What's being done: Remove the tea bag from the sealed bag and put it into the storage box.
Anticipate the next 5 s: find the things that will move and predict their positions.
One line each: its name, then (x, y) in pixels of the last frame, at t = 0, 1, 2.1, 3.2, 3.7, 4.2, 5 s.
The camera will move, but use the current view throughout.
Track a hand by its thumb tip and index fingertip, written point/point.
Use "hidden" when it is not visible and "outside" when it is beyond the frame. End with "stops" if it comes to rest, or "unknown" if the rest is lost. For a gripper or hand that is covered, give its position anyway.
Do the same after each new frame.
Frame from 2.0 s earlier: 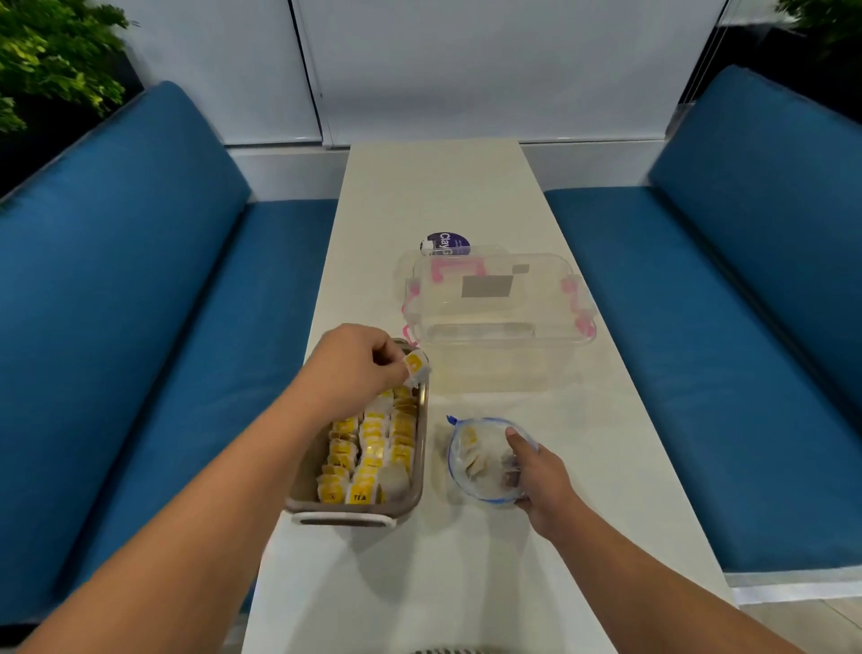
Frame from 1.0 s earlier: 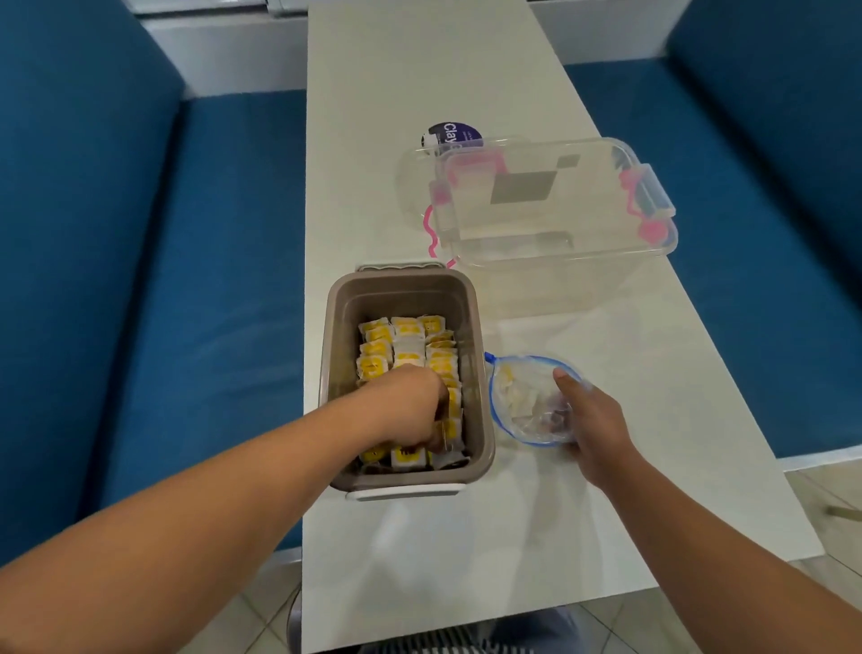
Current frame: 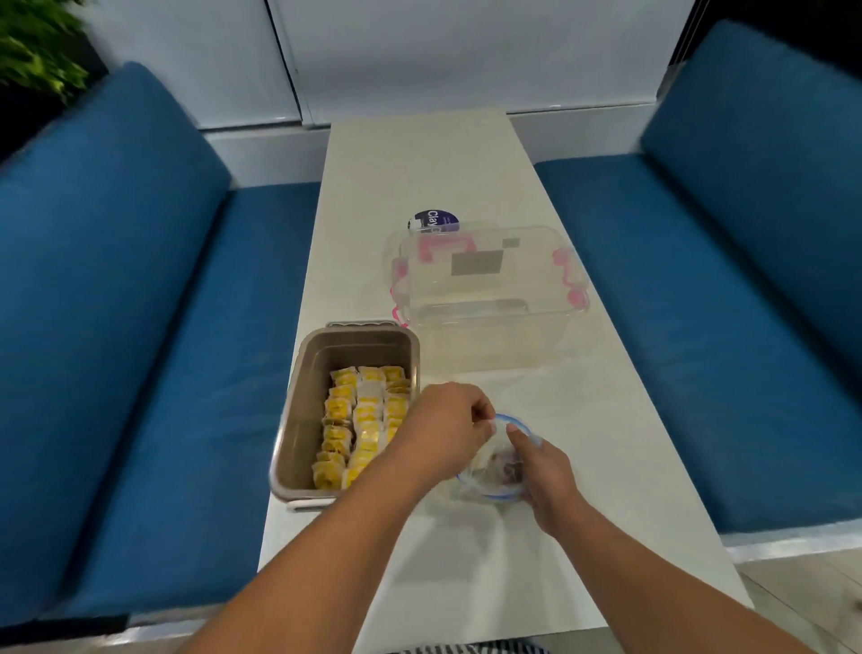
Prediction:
clear zip bag with blue seal: (500, 461) (515, 470) (488, 453) (481, 450) (481, 451) (485, 454) (514, 451)
tea bag with yellow tag: hidden hidden (470, 383) (394, 463) (396, 472) (389, 460) (389, 460)
left hand: (492, 419)/(491, 416) (494, 456)/(499, 458) (466, 381)/(473, 377) (384, 450)/(390, 449) (390, 469)/(394, 455) (431, 384)/(428, 385) (488, 456)/(481, 446)
right hand: (508, 429)/(502, 449) (522, 437)/(517, 453) (511, 425)/(505, 441) (501, 421)/(496, 437) (501, 423)/(497, 439) (504, 429)/(500, 449) (524, 434)/(518, 436)

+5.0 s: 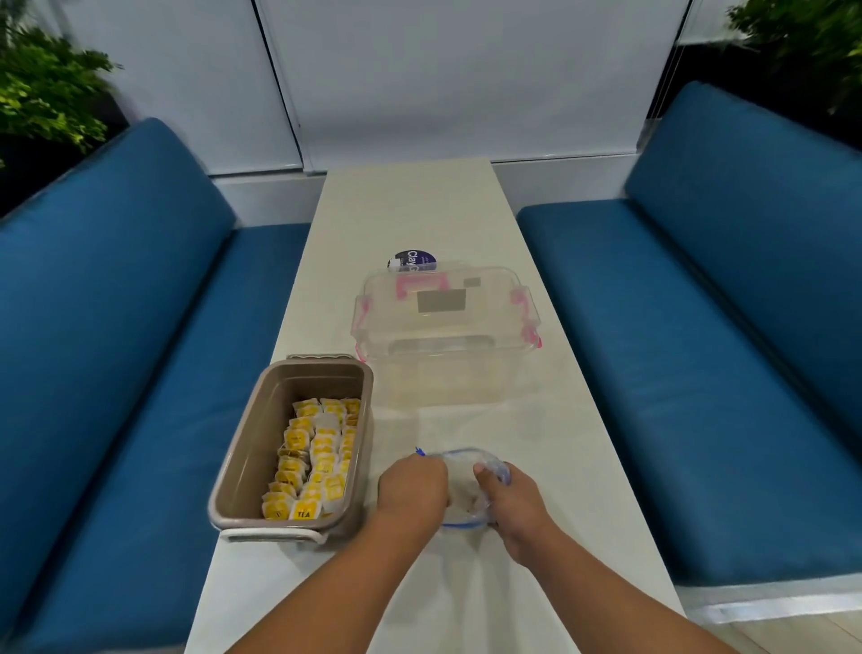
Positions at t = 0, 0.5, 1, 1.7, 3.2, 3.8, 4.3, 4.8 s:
clear zip bag with blue seal: (465, 488) (463, 490) (469, 486) (430, 476) (441, 463) (465, 474) (477, 498) (478, 505)
tea bag with yellow tag: hidden hidden (456, 490) (374, 391) (338, 467) stops
tea bag with yellow tag: hidden hidden hidden (409, 469) (420, 449) (441, 475) (459, 497) (460, 495)
left hand: (437, 492)/(433, 482) (441, 477)/(444, 474) (452, 487)/(462, 476) (362, 379)/(366, 383) (342, 398)/(349, 392) (433, 474)/(437, 461) (445, 496)/(451, 483) (456, 493)/(458, 478)
right hand: (475, 471)/(471, 472) (472, 464)/(465, 468) (476, 465)/(468, 468) (451, 451)/(444, 454) (464, 440)/(458, 443) (476, 450)/(471, 456) (488, 471)/(484, 475) (485, 479)/(484, 482)

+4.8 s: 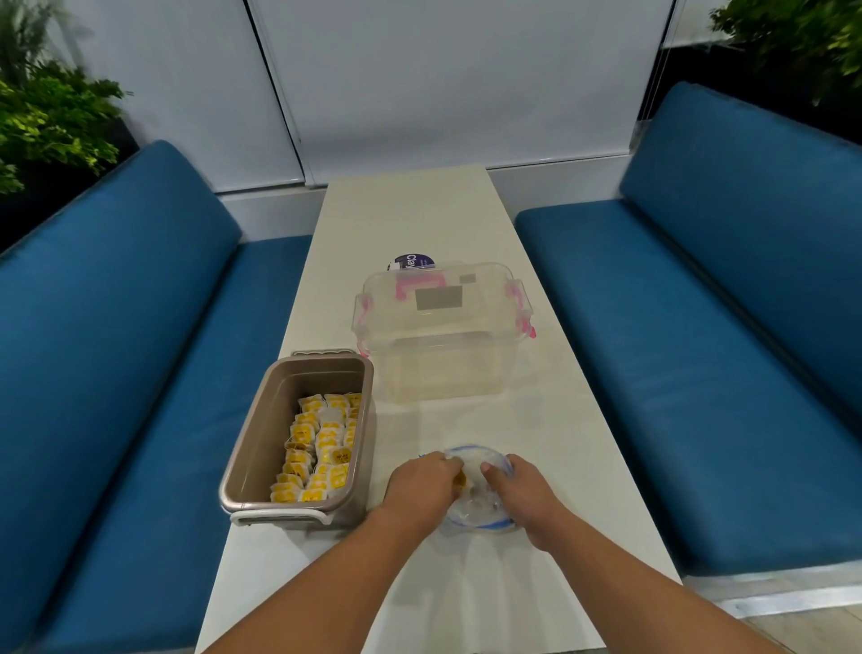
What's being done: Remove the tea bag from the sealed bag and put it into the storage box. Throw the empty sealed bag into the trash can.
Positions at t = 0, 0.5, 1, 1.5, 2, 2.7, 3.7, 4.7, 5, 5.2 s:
clear zip bag with blue seal: (478, 490) (481, 490) (482, 492) (476, 477) (452, 457) (439, 455) (432, 445) (488, 446) (539, 458) (542, 449)
tea bag with yellow tag: (461, 480) (465, 482) (472, 480) (464, 467) (389, 390) (345, 431) (339, 433) hidden hidden hidden
left hand: (457, 477)/(458, 465) (467, 490)/(450, 475) (470, 489)/(462, 469) (460, 467)/(464, 467) (386, 379)/(394, 367) (344, 418)/(349, 419) (341, 417)/(350, 406) (499, 430)/(470, 375) (521, 400)/(482, 388) (521, 395)/(487, 394)
right hand: (485, 464)/(484, 468) (488, 468)/(485, 472) (490, 466)/(486, 473) (488, 454)/(483, 466) (474, 445)/(468, 456) (460, 444)/(453, 458) (452, 434)/(445, 446) (481, 428)/(467, 431) (550, 433)/(544, 421) (532, 524)/(543, 417)

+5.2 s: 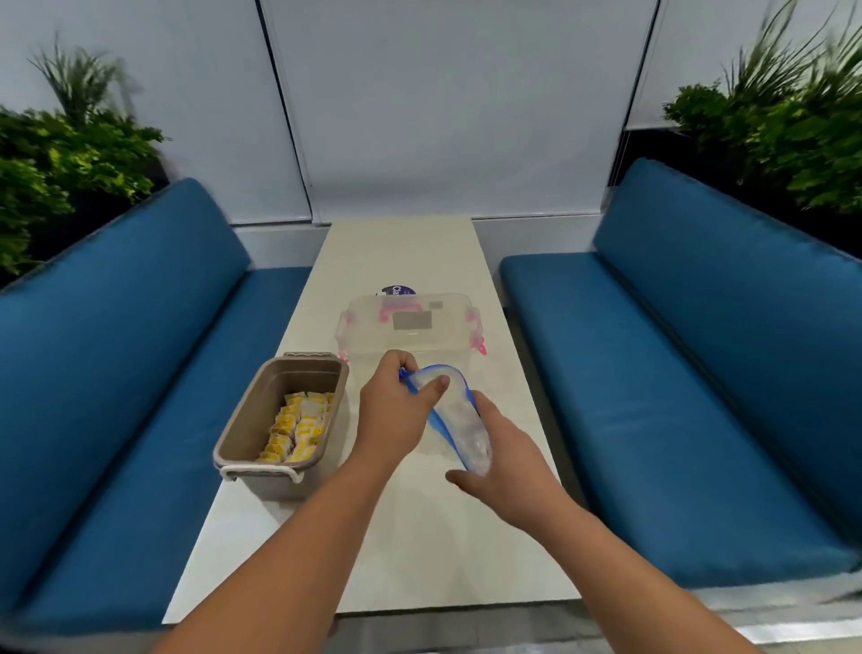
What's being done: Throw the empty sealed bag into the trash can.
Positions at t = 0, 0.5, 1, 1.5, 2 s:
clear zip bag with blue seal: (455, 417) (317, 480) outside outside outside
left hand: (444, 378)/(418, 374) (330, 477)/(322, 424) outside outside outside
right hand: (443, 469)/(459, 395) (362, 472)/(368, 499) (94, 653)/outside outside outside

